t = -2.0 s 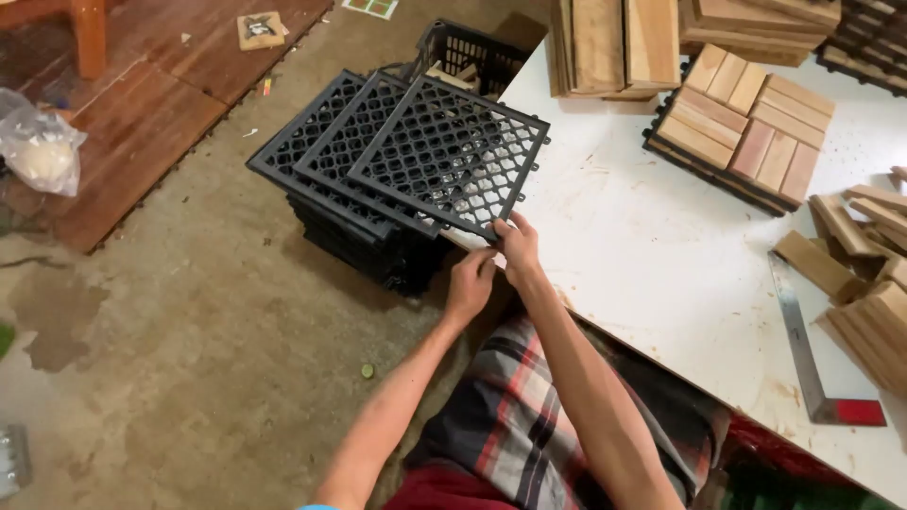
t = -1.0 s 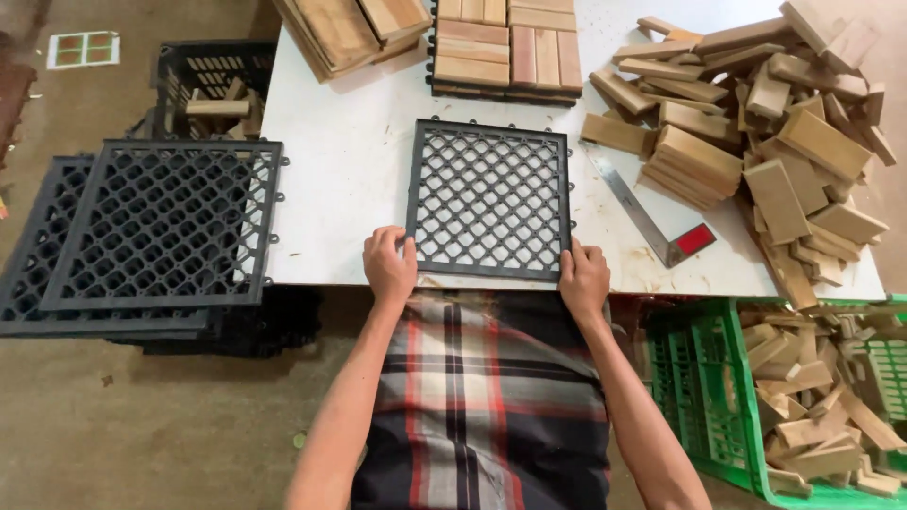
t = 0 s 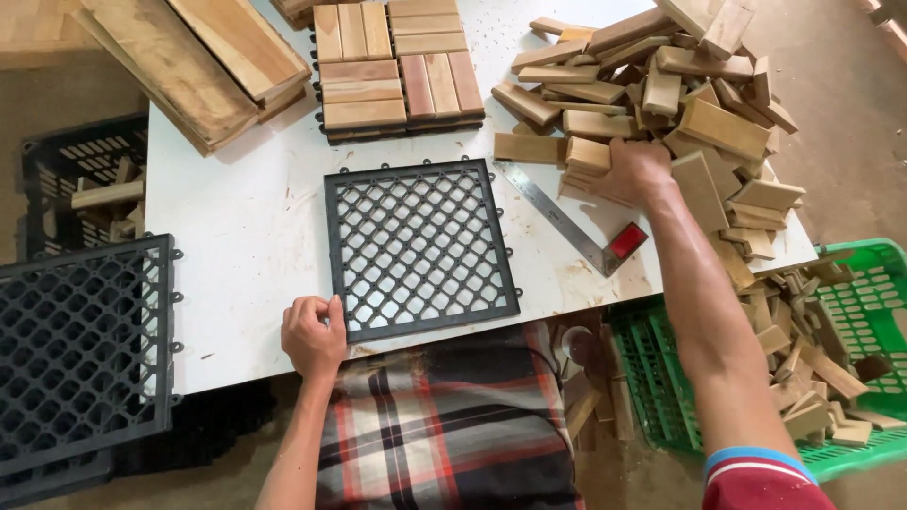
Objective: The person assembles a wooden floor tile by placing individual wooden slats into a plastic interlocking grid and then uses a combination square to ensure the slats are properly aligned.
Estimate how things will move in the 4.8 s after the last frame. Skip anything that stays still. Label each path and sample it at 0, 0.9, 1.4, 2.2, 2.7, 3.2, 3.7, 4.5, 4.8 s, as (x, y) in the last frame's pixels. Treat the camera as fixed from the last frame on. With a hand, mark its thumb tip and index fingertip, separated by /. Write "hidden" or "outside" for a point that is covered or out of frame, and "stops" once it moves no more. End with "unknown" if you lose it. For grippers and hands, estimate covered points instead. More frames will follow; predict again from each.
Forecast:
stack of wooden slats: (601, 167) (591, 198) (566, 243) (553, 243) (566, 230) (551, 251) stops
pale wooden slat: hidden hidden hidden hidden (557, 225) (547, 252) (503, 278) (477, 304) (409, 320)
left hand: (334, 301)/(328, 321) (518, 278)/(500, 257) (534, 218)/(564, 229) (552, 221)/(542, 230) (549, 229)/(549, 236) (498, 238)/(501, 230) (447, 278)/(459, 260) (472, 343)/(455, 309) (394, 298)/(413, 310)
right hand: (584, 197)/(619, 170) (562, 185)/(577, 183) (536, 257)/(557, 206) (569, 241)/(582, 225) (562, 250)/(582, 219) (560, 279)/(591, 236) (528, 292)/(555, 259) (498, 288)/(522, 257) (435, 346)/(424, 316)

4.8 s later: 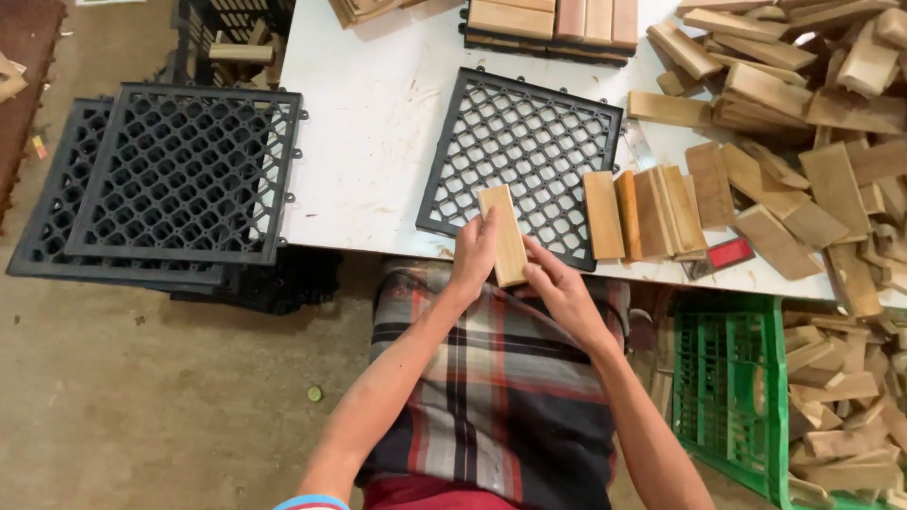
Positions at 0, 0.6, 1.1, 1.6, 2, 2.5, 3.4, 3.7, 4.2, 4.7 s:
pale wooden slat: (503, 235) (462, 216) (442, 229) (462, 224) (457, 216) stops
tan wooden slat: (604, 215) (604, 215) (604, 215) (584, 178) (525, 208) (493, 202) (447, 196) (469, 194) (478, 195) (459, 185)
orange wooden slat: (629, 215) (629, 215) (629, 215) (629, 215) (629, 215) (629, 215) (629, 215) (629, 215) (629, 215) (623, 196)
left hand: (495, 210)/(505, 230) (427, 208)/(424, 201) (452, 228)/(430, 195) (458, 247)/(443, 213) (493, 204)/(464, 170) (454, 198)/(459, 206) (421, 193)/(426, 189) (416, 197)/(423, 185) (422, 192)/(427, 185) (488, 212)/(478, 185)
right hand: (526, 265)/(521, 235) (494, 232)/(508, 202) (457, 261)/(472, 218) (571, 209)/(592, 181) (559, 206)/(545, 208) (539, 203)/(545, 196) (466, 212)/(495, 182) (422, 249)/(425, 208) (615, 240)/(667, 210) (620, 216)/(641, 199)

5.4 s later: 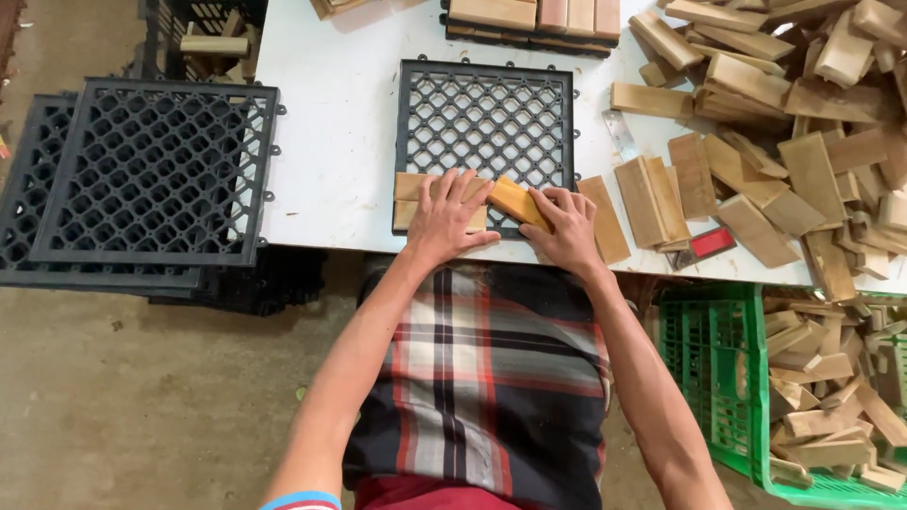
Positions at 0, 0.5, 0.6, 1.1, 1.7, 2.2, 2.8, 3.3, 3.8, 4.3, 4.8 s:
orange wooden slat: (522, 205) (512, 216) (511, 217) (516, 225) (521, 224) stops
light brown wooden slat: (604, 220) (604, 220) (604, 220) (604, 220) (604, 220) (604, 220) (604, 220) (604, 220) (622, 210) (550, 211) (555, 204)
left hand: (500, 240)/(491, 185) (481, 249)/(481, 178) (485, 242)/(481, 186) (491, 244)/(486, 203) (495, 241)/(492, 205) (492, 240)/(492, 201) (454, 240)/(435, 173) (458, 242)/(434, 175) (512, 230)/(483, 180) (521, 186)/(519, 182) (513, 190)/(519, 190)
right hand: (522, 231)/(533, 189) (514, 235)/(518, 199) (519, 236)/(520, 205) (540, 249)/(556, 214) (508, 242)/(519, 209) (529, 253)/(552, 215) (440, 246)/(474, 203) (493, 248)/(523, 203) (633, 221)/(618, 231) (578, 186)/(571, 203) (525, 240)/(541, 193)

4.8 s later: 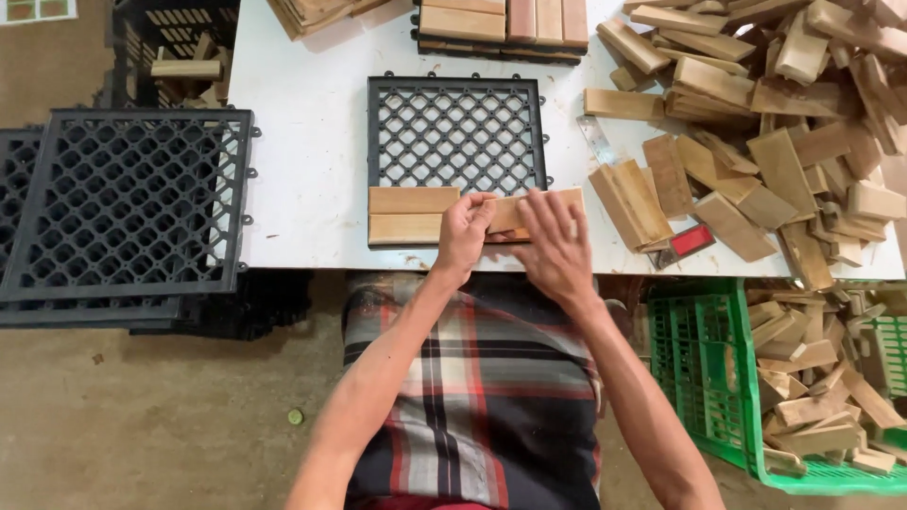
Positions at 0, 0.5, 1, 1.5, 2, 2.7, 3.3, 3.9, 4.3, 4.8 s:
light brown wooden slat: (533, 211) (525, 193) (493, 200) (499, 199) stops
cream wooden slat: hidden hidden hidden hidden hidden (538, 224) (516, 216) (513, 207) (502, 175) (504, 179)
left hand: (492, 199)/(498, 198) (454, 178)/(466, 172) (457, 202)/(465, 186) (461, 203)/(461, 186) (458, 206)/(460, 191) (502, 209)/(494, 193) (469, 198)/(478, 194) (469, 192)/(471, 191) (461, 170)/(460, 170) (469, 181)/(464, 178)
right hand: (506, 248)/(519, 201) (566, 196)/(569, 182) (532, 200)/(527, 183) (476, 240)/(497, 194) (524, 222)/(547, 188) (562, 208)/(556, 227) (571, 211)/(560, 212) (570, 200)/(556, 202) (536, 173)/(549, 162) (542, 180)/(549, 168)

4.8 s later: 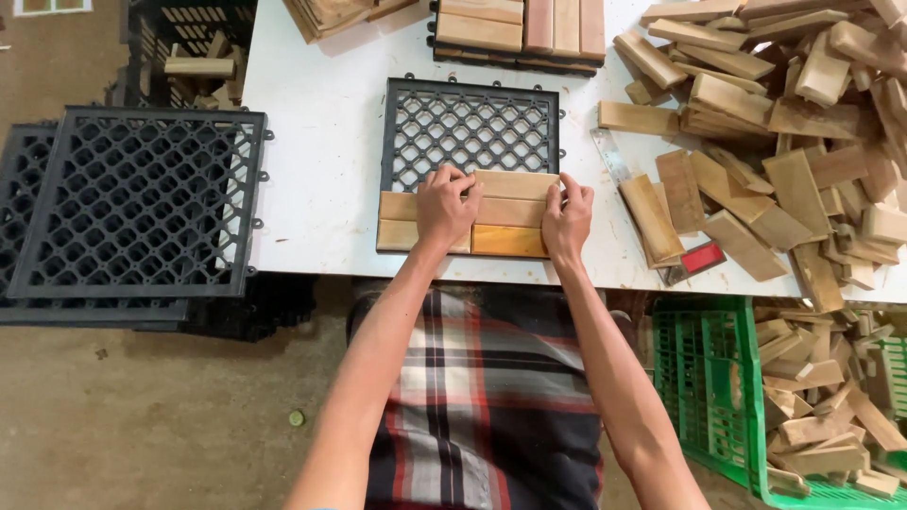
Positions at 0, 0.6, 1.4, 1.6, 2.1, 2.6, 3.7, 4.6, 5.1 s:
yellowish wooden slat: (649, 218) (647, 210) (508, 200) (493, 185) (423, 180) (429, 184) stops
beige wooden slat: hidden hidden (655, 226) (655, 226) (655, 226) (655, 226) (655, 226) (523, 209) (522, 156)
left hand: (480, 186)/(475, 183) (481, 195)/(474, 179) (470, 179)/(474, 180) (447, 171)/(457, 169) (380, 176)/(379, 167) (387, 183)/(384, 169) (459, 206)/(436, 171) (503, 199)/(491, 179) (486, 163)/(475, 144)
right hand: (554, 188)/(561, 176) (638, 235)/(674, 217) (514, 220)/(556, 180) (515, 207)/(554, 168) (468, 179)/(468, 166) (484, 181)/(474, 167) (548, 193)/(557, 171) (522, 237)/(542, 192) (539, 175)/(570, 145)

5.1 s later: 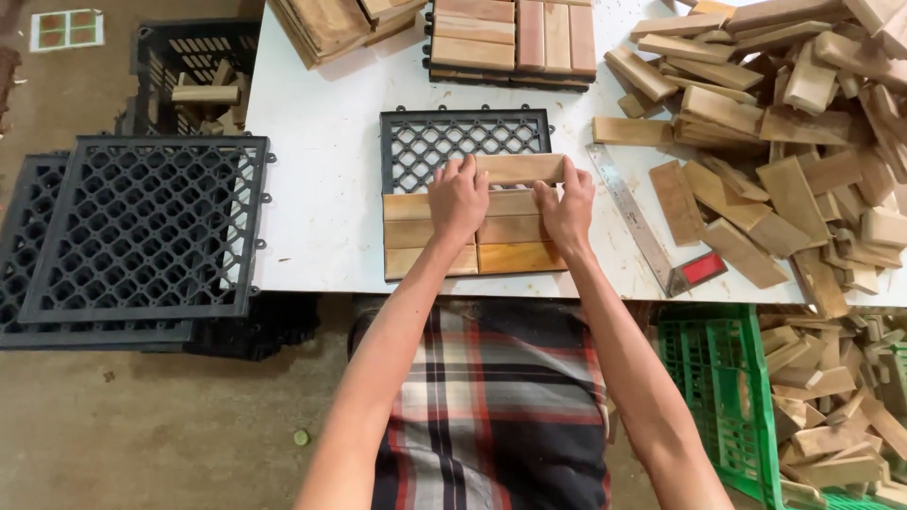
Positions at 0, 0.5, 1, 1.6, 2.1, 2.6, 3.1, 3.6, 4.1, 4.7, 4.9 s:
brown wooden slat: (677, 201) (677, 201) (677, 201) (627, 201) (527, 221) (521, 192) (505, 148) stops
sandy wooden slat: (632, 132) (632, 132) (632, 132) (632, 132) (632, 132) (632, 132) (632, 132) (632, 132) (631, 127) (533, 152) (510, 182)
left hand: (484, 176)/(473, 158) (470, 194)/(477, 189) (472, 206)/(473, 185) (485, 199)/(476, 178) (498, 201)/(492, 203) (487, 209)/(481, 168) (466, 168)/(466, 141) (471, 177)/(477, 152) (472, 174)/(476, 165) (493, 168)/(483, 148) (479, 165)/(479, 145)
right hand: (537, 186)/(566, 156) (569, 192)/(558, 181) (573, 195)/(560, 186) (648, 210)/(652, 207) (579, 186)/(547, 212) (575, 176)/(559, 187) (519, 158)/(546, 137) (555, 170)/(556, 149) (612, 158)/(605, 119) (541, 133)/(528, 131) (500, 156)/(490, 160)

